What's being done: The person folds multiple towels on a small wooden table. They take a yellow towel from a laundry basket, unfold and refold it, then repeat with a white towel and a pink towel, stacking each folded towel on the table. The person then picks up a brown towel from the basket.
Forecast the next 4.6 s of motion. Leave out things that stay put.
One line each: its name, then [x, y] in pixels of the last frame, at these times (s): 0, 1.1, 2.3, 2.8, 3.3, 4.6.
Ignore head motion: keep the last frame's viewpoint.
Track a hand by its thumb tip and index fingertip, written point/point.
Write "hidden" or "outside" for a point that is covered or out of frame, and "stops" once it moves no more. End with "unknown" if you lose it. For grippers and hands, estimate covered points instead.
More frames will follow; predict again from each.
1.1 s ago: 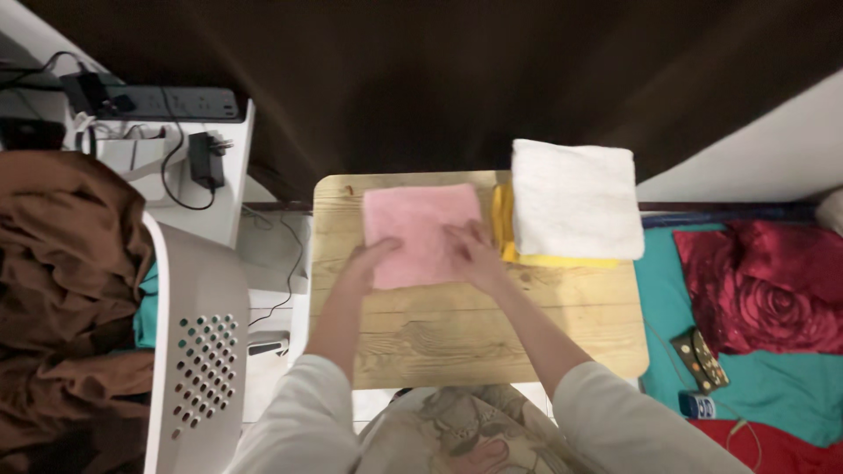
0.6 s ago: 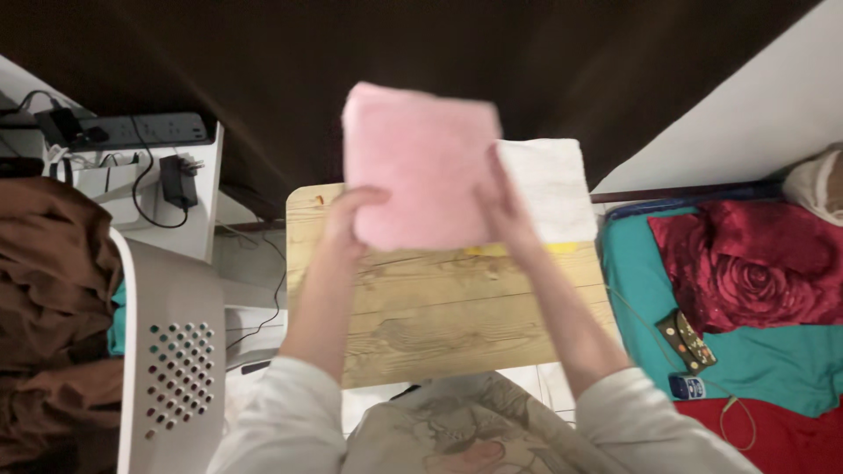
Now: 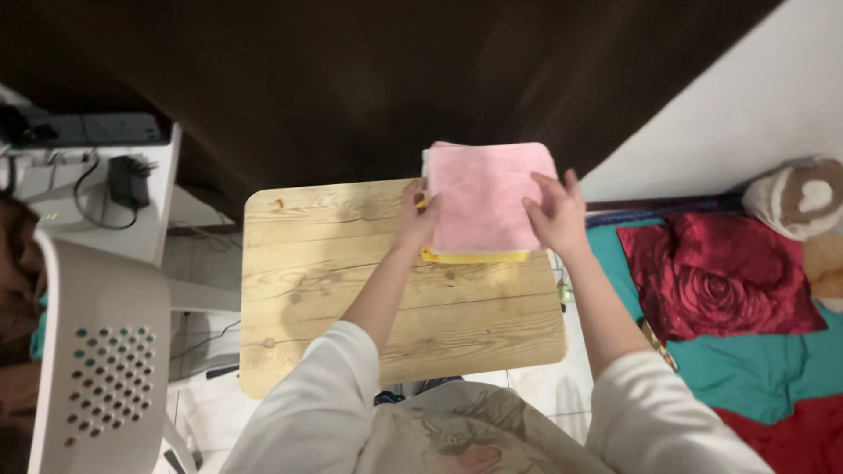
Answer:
pink towel: [487, 198] [530, 182] stops
brown towel: [17, 316] outside outside outside outside [368, 253]
left hand: [438, 200]/[415, 182] outside outside outside unknown
right hand: [525, 199]/[532, 175] outside [8, 375]/[9, 345] outside outside [428, 149]/[421, 151]

